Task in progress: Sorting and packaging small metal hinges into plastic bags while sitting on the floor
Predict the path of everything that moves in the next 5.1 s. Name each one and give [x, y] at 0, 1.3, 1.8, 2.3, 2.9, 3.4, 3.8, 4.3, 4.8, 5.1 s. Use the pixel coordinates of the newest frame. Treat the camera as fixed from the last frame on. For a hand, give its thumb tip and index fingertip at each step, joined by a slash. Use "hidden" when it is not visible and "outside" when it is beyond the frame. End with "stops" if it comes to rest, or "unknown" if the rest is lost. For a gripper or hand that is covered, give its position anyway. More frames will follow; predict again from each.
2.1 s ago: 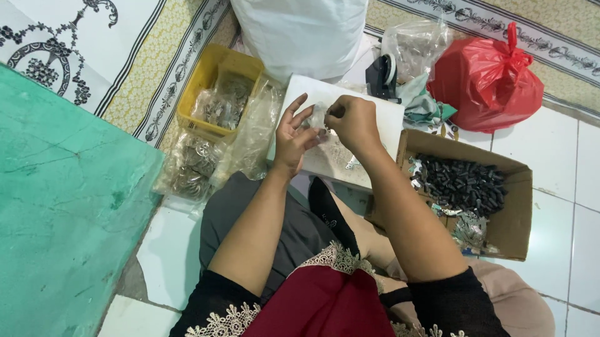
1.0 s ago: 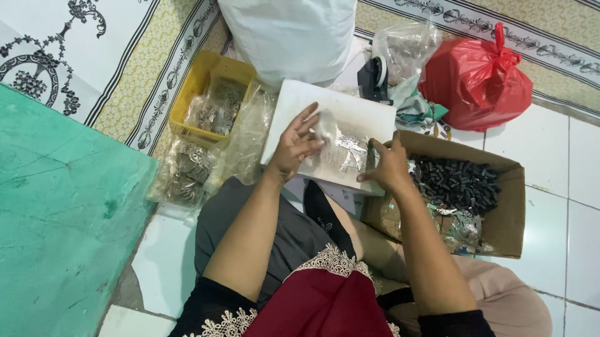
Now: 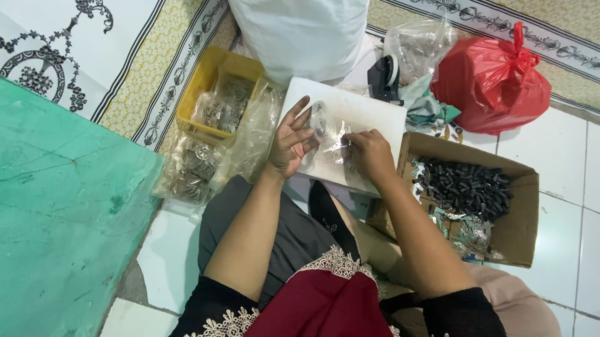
small clear plastic bag: [319, 122] [323, 143] [325, 141] [316, 138] [314, 140] [313, 142] [305, 160] [298, 164] [288, 152] [308, 149]
bunch of small silver hinges: [339, 139] [339, 133] [331, 137] [323, 131] [323, 137] [320, 136] hidden hidden hidden hidden
bunch of small silver hinges: [355, 161] [355, 161] [355, 161] [355, 161] [355, 161] [355, 161] [355, 161] [341, 142] [353, 146] [356, 139]
left hand: [313, 131]/[307, 99] [318, 143]/[305, 117] [329, 146]/[320, 117] [319, 144]/[303, 121] [313, 146]/[297, 124] [320, 148]/[303, 124] [297, 169]/[273, 140] [285, 163]/[283, 158] [282, 148]/[278, 145] [302, 145]/[298, 145]
right hand: [353, 147]/[347, 138] [349, 144]/[348, 133] [336, 139]/[333, 133] [333, 133]/[327, 126] [330, 137]/[328, 130] [325, 147]/[319, 130] [360, 187]/[357, 172] [333, 157]/[328, 132] [345, 158]/[343, 154] [338, 160]/[352, 130]

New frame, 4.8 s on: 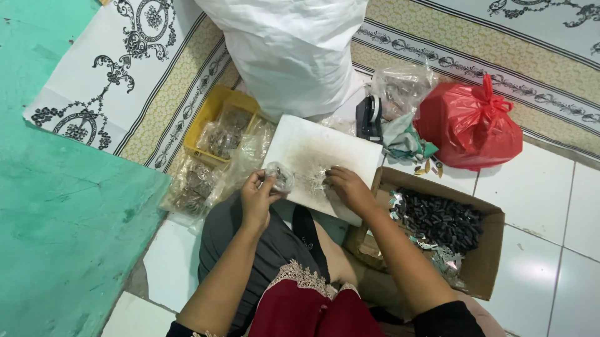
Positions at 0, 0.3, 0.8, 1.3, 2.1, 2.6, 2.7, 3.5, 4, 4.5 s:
small clear plastic bag: [279, 178] [297, 177] [302, 181] [298, 183] [308, 181] [299, 182] [300, 184] [306, 184] [305, 181] [310, 177]
bunch of small silver hinges: [326, 180] [332, 173] [329, 175] [332, 177] [334, 158] [303, 172] [301, 174] [308, 174] hidden hidden
left hand: [274, 175]/[272, 171] [291, 173]/[289, 172] [298, 180]/[294, 174] [287, 183]/[287, 173] [300, 173]/[297, 171] [296, 171]/[294, 170] [296, 171]/[295, 170] [303, 179]/[296, 172] stops
right hand: [330, 185]/[329, 182] [325, 187]/[339, 162] [333, 184]/[331, 170] [334, 187]/[338, 177] [327, 159]/[335, 154] [301, 179]/[310, 176] [298, 183]/[307, 178] [314, 179]/[315, 169] [316, 181]/[321, 165] [328, 177]/[327, 174]

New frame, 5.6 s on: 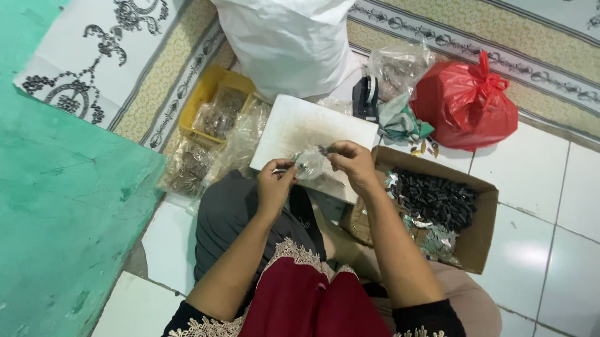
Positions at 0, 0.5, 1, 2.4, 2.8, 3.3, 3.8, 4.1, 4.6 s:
small clear plastic bag: [308, 163] [307, 166] [319, 166] [332, 164] [327, 169] [327, 166] [327, 167] [330, 169] [333, 164]
left hand: [297, 169]/[294, 163] [296, 171]/[295, 166] [309, 153]/[312, 149] [322, 167]/[322, 170] [338, 149]/[330, 141] [323, 141]/[329, 136] [324, 148]/[324, 131] [321, 156]/[333, 150] [327, 161]/[329, 155]
right hand: [329, 157]/[330, 149] [309, 178]/[302, 167] [334, 157]/[334, 157] [337, 168]/[341, 167] [344, 145]/[348, 140] [349, 143]/[346, 140] [340, 153]/[344, 145] [345, 157]/[341, 153] [377, 129]/[378, 126]

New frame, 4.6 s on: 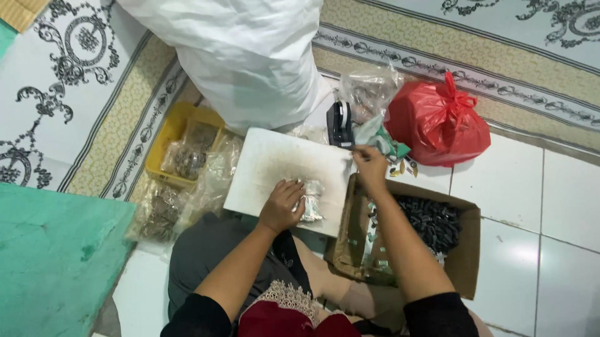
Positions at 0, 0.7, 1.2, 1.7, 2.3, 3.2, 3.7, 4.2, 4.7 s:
small clear plastic bag: [310, 200] [310, 201] [310, 200] [311, 199] [305, 201] [308, 203] [307, 202] [304, 200] [294, 195]
left hand: [304, 197]/[305, 192] [305, 198]/[306, 191] [305, 197]/[305, 189] [305, 197]/[305, 188] [294, 191]/[298, 185] [295, 194]/[300, 190] [306, 200]/[295, 180] [290, 189]/[298, 187] [288, 207]/[274, 202]
right hand: [354, 155]/[354, 151] [349, 143]/[356, 144] [349, 149]/[359, 150] [355, 155]/[363, 159] [306, 186]/[313, 188] [309, 186]/[329, 181] [298, 218]/[325, 189] [320, 203]/[326, 189] [302, 205]/[316, 190]

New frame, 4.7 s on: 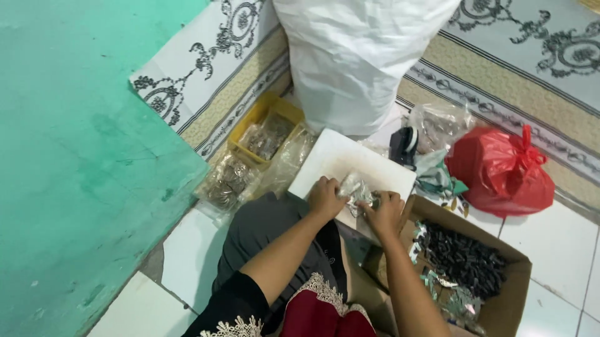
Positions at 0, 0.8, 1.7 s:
small clear plastic bag: [355, 192] [298, 156] hidden
left hand: [348, 201]/[336, 192] [282, 149]/[278, 153] [376, 225]/[380, 219]
right hand: [358, 204]/[374, 195] [307, 152]/[311, 146] [379, 253]/[379, 243]

